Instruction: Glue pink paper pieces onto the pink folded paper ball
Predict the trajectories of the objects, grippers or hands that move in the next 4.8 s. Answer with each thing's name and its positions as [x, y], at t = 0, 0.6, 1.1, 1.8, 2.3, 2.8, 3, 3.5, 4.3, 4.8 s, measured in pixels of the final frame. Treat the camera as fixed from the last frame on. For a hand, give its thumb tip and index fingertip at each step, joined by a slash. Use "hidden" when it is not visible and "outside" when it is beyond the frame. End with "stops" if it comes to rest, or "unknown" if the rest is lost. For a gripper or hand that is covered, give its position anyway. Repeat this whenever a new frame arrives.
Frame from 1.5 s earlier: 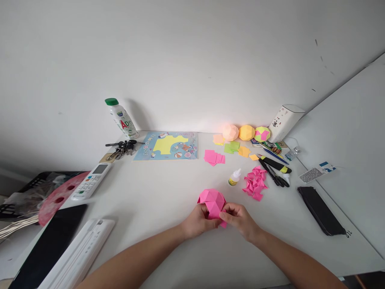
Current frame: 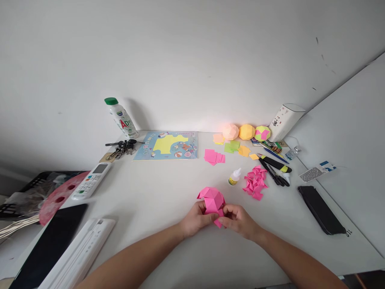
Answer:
small glue bottle with yellow label: [235, 177] [235, 177] [235, 177] [241, 210] stops
right hand: [219, 220]/[223, 222] [236, 192]/[239, 196] [234, 182]/[234, 171] [242, 209]/[245, 205] [241, 213]/[245, 209] [241, 212]/[245, 209] stops

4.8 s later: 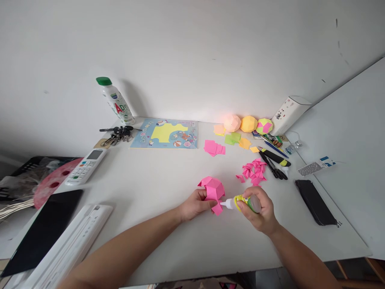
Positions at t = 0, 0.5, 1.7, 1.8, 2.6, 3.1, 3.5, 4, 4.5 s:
small glue bottle with yellow label: [242, 203] [243, 198] [237, 190] [237, 190] [248, 171] [235, 168] stops
small folded pink paper piece: hidden hidden hidden hidden hidden hidden hidden [248, 170] [242, 183]
right hand: [239, 201]/[244, 200] [242, 195]/[246, 193] [238, 182]/[238, 184] [238, 183]/[238, 184] [251, 174]/[244, 174] [229, 174]/[233, 166] [250, 174]/[243, 169] [251, 171]/[243, 167] [241, 180]/[241, 183]

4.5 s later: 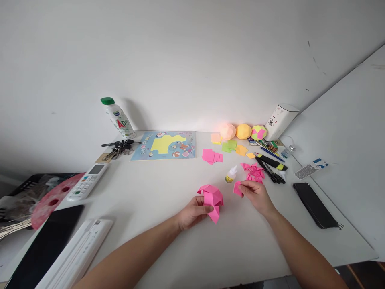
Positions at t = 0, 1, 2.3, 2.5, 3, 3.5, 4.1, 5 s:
small folded pink paper piece: [239, 189] [227, 210] [224, 214] [224, 214] [224, 214] [224, 214] [224, 215] [222, 217]
left hand: [214, 209]/[214, 211] [215, 209]/[214, 213] [217, 211]/[216, 215] [217, 211]/[216, 215] [218, 212]/[217, 216] [217, 213]/[217, 217] [218, 213]/[218, 217] [221, 215]/[219, 218]
right hand: [238, 186]/[238, 189] [223, 202]/[225, 211] [222, 205]/[229, 217] [222, 206]/[228, 218] [221, 206]/[224, 216] [221, 207]/[223, 215] [219, 209]/[222, 216] [219, 211]/[222, 218]

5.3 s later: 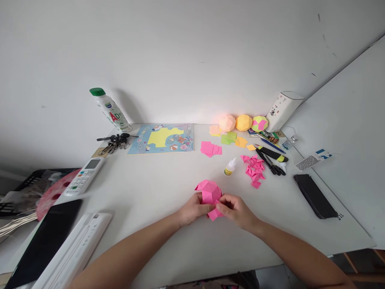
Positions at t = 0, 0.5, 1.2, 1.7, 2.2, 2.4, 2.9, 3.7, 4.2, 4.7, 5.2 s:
small glue bottle with yellow label: [230, 168] [230, 168] [230, 168] [230, 168] [241, 173] [248, 190] [238, 202] [235, 205] stops
right hand: [217, 206]/[220, 211] [216, 210]/[221, 213] [217, 210]/[222, 215] [230, 176]/[238, 164] [240, 179]/[242, 168] [245, 193]/[250, 182] [233, 204]/[239, 197] [231, 206]/[235, 201] stops

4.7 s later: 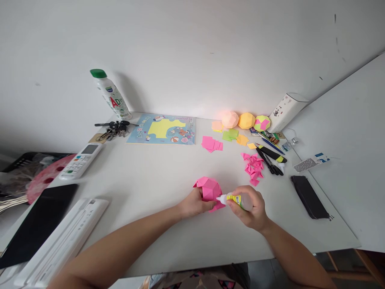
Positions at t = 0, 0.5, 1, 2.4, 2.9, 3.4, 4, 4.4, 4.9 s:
small glue bottle with yellow label: [235, 200] [235, 199] [235, 199] [239, 194] stops
right hand: [230, 200]/[233, 197] [230, 200]/[234, 196] [231, 200]/[234, 197] [235, 193]/[240, 191] [236, 194]/[241, 192] [233, 197]/[239, 194] stops

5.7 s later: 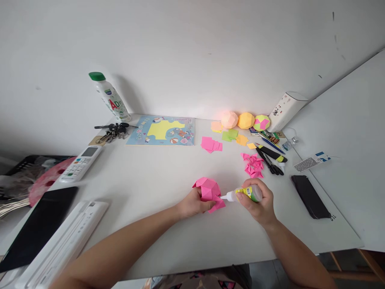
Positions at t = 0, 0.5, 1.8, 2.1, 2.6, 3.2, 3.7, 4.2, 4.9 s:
small glue bottle with yellow label: [244, 193] [243, 194] [243, 166] stops
left hand: [218, 204]/[218, 200] [217, 203]/[219, 199] [214, 202]/[217, 198] [214, 199]/[216, 197] [216, 200]/[216, 200] [212, 188]/[211, 198] [215, 191]/[216, 194] stops
right hand: [238, 193]/[244, 191] [236, 194]/[242, 191] [236, 170]/[242, 163] [240, 176]/[244, 168] [219, 196]/[220, 202] [219, 197]/[223, 205] [220, 201]/[223, 208] stops

